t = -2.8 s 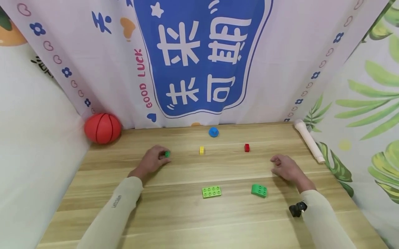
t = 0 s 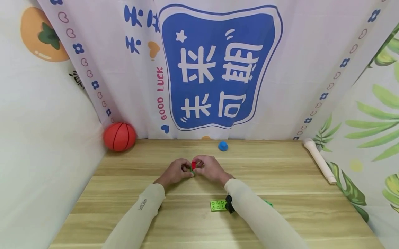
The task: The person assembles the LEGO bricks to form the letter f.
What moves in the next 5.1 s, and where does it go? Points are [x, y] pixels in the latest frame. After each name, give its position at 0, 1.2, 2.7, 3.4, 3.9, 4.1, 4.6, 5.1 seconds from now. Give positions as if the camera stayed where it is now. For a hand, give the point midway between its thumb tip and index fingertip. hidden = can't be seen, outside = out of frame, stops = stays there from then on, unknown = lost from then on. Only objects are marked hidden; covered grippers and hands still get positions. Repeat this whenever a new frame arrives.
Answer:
right hand: [188, 166] [186, 168] [187, 169] [187, 168] [194, 170] [205, 178] [222, 204] [220, 213]

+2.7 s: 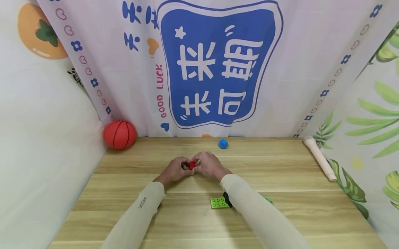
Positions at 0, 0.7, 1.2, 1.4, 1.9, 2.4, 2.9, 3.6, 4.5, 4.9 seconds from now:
lime green 2x4 plate: [219, 203] [219, 203] [219, 203] [219, 203] [219, 203] [217, 204] [217, 204] [218, 205] [211, 164] [198, 160]
right hand: [187, 167] [187, 166] [194, 168] [205, 176] [222, 202] [220, 210] [213, 208] [212, 207] [205, 166] [192, 162]

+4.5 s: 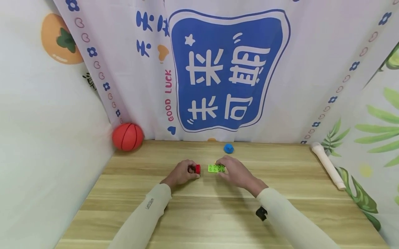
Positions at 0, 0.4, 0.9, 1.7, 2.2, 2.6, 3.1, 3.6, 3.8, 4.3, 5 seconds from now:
lime green 2x4 plate: [216, 168] [204, 164] [199, 166] [200, 167] stops
right hand: [211, 169] [198, 165] [193, 168] [195, 168] stops

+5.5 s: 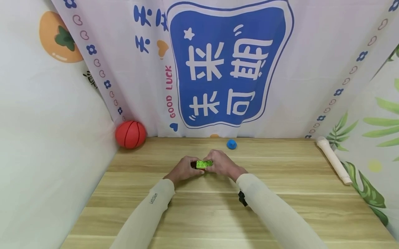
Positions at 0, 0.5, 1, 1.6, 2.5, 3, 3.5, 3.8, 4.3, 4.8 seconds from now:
small yellow brick: hidden hidden hidden hidden [220, 160] [220, 160] [220, 161] [219, 160] [206, 156] [202, 161]
right hand: [199, 165] [199, 166] [199, 166] [200, 165] [229, 165] [215, 161] [214, 163] [212, 162] [201, 157] [196, 162]

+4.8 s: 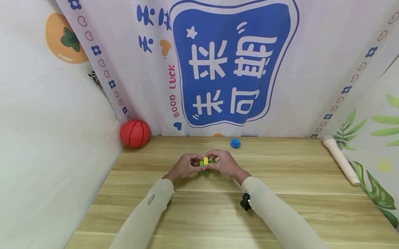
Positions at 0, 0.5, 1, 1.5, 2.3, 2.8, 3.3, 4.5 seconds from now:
green curved brick: [278, 203] [278, 203] [278, 203] [278, 203] [278, 203] [277, 206] [277, 207] [244, 172]
right hand: [199, 161] [199, 162] [199, 162] [199, 163] [244, 175] [273, 208] [271, 209] [238, 172]

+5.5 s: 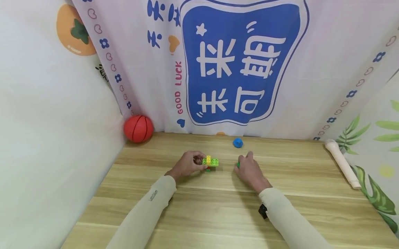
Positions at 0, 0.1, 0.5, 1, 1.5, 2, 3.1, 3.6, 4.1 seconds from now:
green curved brick: [238, 165] [239, 166] [243, 172] [247, 172] [240, 161] [216, 152] [212, 156] stops
right hand: [233, 163] [234, 165] [235, 169] [239, 174] [233, 163] [210, 154] [203, 158] [204, 158] [207, 157]

